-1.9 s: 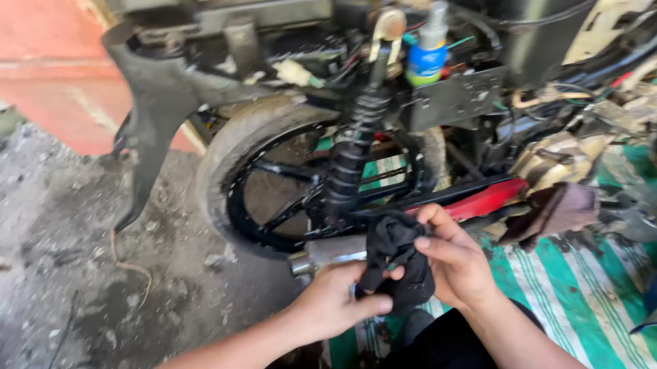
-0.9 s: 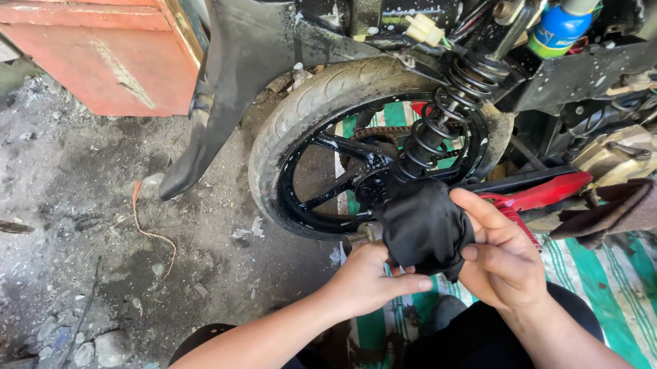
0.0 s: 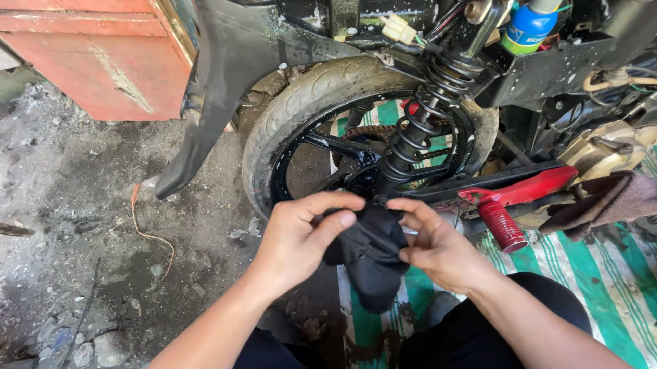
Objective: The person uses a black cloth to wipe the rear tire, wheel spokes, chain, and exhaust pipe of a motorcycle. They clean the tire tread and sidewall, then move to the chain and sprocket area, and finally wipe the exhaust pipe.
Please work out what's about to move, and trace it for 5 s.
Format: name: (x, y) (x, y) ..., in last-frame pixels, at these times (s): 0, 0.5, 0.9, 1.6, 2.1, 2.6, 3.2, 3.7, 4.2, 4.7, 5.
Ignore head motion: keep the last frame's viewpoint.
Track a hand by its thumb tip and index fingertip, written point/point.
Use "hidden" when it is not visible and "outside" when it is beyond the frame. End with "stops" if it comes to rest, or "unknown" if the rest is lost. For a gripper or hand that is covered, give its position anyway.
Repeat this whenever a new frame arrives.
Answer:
black cloth: (372, 251) (399, 225) (370, 236) (348, 268) (293, 274) (288, 221) (299, 214) (258, 263) (307, 224) (280, 192) (287, 213)
left hand: (352, 216)/(363, 203) (343, 205)/(358, 184) (323, 198)/(336, 192) (314, 242)/(302, 239) (258, 234)/(261, 221) (262, 228)/(249, 222) (247, 219)/(262, 173) (270, 235)/(273, 239) (236, 185)/(223, 174) (240, 177)/(225, 166) (241, 179)/(226, 169)
right hand: (397, 261)/(389, 204) (438, 224)/(447, 171) (443, 220)/(442, 212) (368, 276)/(378, 280) (301, 269)/(302, 249) (309, 208)/(313, 203) (308, 208)/(312, 180) (270, 253)/(275, 232) (313, 227)/(315, 216) (287, 193)/(293, 169) (288, 216)/(294, 198)

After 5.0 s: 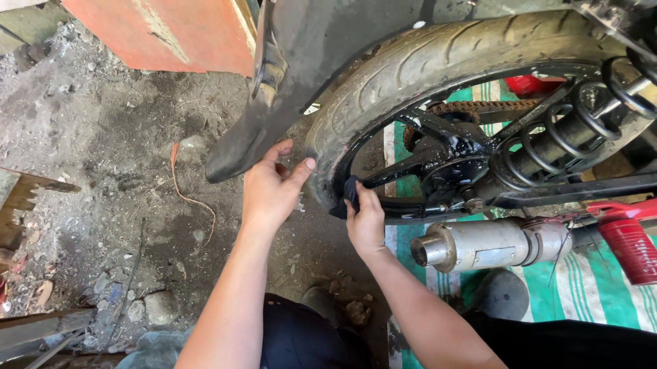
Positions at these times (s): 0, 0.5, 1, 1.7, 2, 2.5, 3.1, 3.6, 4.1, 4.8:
black cloth: (347, 197) (342, 187) (354, 164) (346, 187) (345, 182) (354, 199) (355, 206) (350, 210) (341, 197) (351, 171)
left hand: (310, 165)/(290, 149) (312, 168)/(294, 153) (308, 169)/(290, 152) (308, 174)/(291, 159) (302, 175)/(287, 161) (302, 183)/(288, 169) (299, 183)/(285, 170) stops
right hand: (348, 200)/(356, 181) (343, 178)/(355, 172) (358, 151)/(376, 139) (342, 183)/(351, 171) (345, 179)/(352, 164) (351, 206)/(355, 194) (355, 207)/(356, 198) (354, 206)/(355, 193) (345, 193)/(346, 179) (353, 160)/(368, 144)

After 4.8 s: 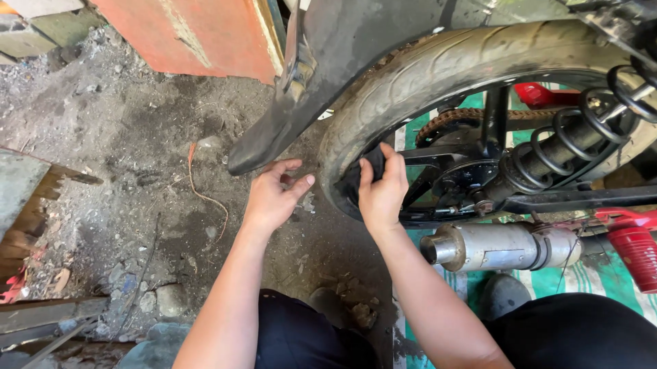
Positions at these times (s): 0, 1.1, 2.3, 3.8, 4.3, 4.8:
black cloth: (363, 171) (349, 192) (352, 196) (358, 193) (361, 195) (365, 173)
left hand: (310, 182)/(299, 170) (316, 181)/(304, 168) (320, 183)/(309, 170) (324, 186)/(312, 171) (338, 165)/(305, 131) (339, 166)/(302, 130)
right hand: (366, 161)/(381, 146) (355, 182)/(361, 171) (351, 194)/(356, 183) (353, 196)/(355, 185) (355, 197)/(358, 187) (365, 166)/(376, 151)

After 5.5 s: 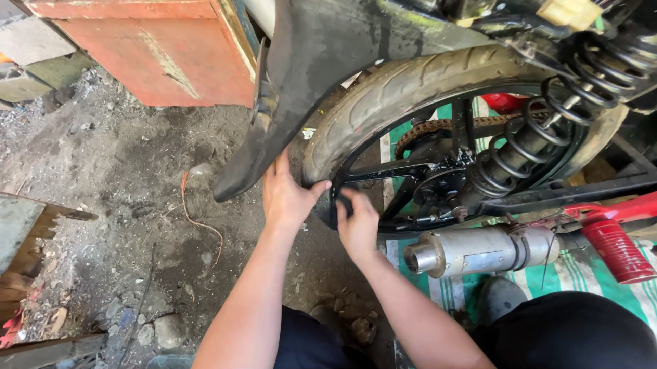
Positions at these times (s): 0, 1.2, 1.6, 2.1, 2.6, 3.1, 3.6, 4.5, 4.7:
black cloth: (344, 206) (345, 206) (344, 184) (346, 214) (375, 193) (380, 188) (387, 183) (344, 199) (344, 209)
left hand: (329, 184)/(284, 141) (325, 184)/(282, 152) (322, 196)/(283, 153) (327, 190)/(285, 143) (325, 199)/(290, 151) (325, 201)/(293, 155) (325, 198)/(291, 153) (326, 194)/(290, 147) (327, 195)/(293, 146)
right hand: (339, 202)/(341, 192) (345, 211)/(344, 199) (349, 178)/(360, 156) (348, 217)/(347, 203) (400, 189)/(410, 173) (388, 178)/(402, 169) (390, 183)/(410, 172) (348, 206)/(355, 184) (356, 215)/(350, 193)

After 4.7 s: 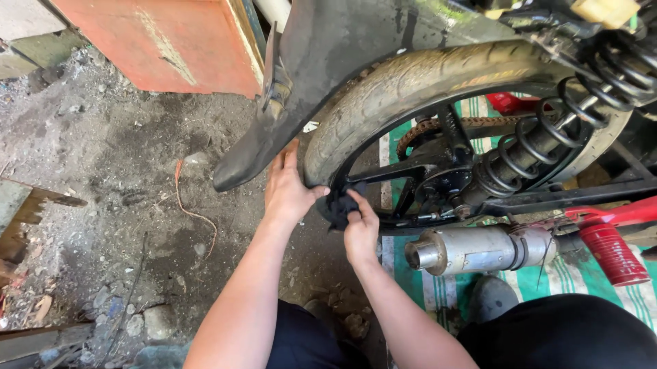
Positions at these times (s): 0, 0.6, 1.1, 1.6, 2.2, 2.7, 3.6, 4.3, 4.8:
black cloth: (343, 206) (352, 187) (356, 170) (413, 159) (382, 185) (400, 183) (372, 194) (349, 204) (346, 195)
left hand: (328, 191)/(295, 140) (335, 200)/(324, 196) (352, 218)/(349, 190) (345, 218)/(341, 190) (337, 202)/(344, 186) (340, 213)/(346, 196) (332, 220)/(335, 201) (340, 216)/(345, 197) (338, 217)/(341, 200)
right hand: (354, 212)/(350, 189) (354, 199)/(351, 178) (357, 185)/(351, 175) (400, 177)/(413, 170) (380, 198)/(379, 201) (399, 187)/(421, 180) (361, 187)/(388, 181) (354, 209)/(363, 191) (348, 206)/(351, 190)

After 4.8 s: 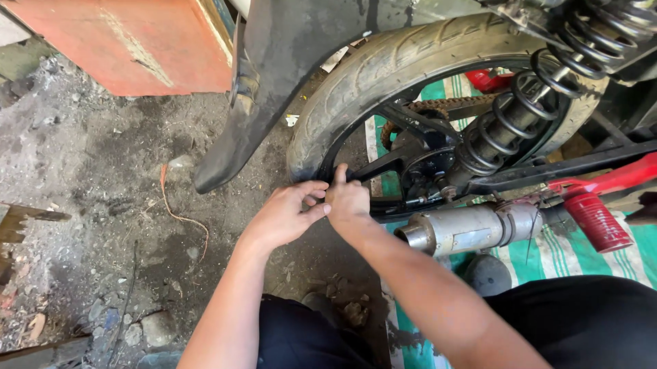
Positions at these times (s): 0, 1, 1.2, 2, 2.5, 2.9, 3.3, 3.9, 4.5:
black cloth: (335, 186) (353, 187) (373, 183) (389, 177) (386, 159) (343, 164) (364, 172) (361, 162) (341, 165)
motorcycle rear wheel with black spokes: (437, 120) (426, 126) (428, 129) stops
left hand: (326, 208)/(328, 190) (344, 193)/(345, 177) (369, 184)/(371, 181) (390, 183)/(390, 170) (405, 177)/(412, 153) (352, 183)/(355, 159) (361, 190)/(386, 161) (356, 179)/(364, 152) (344, 178)/(345, 157)
right hand: (337, 197)/(339, 180) (456, 299)/(416, 269) (543, 244)/(490, 206) (530, 222)/(488, 184) (531, 223)/(492, 186) (543, 225)/(507, 186) (535, 225)/(501, 184) stops

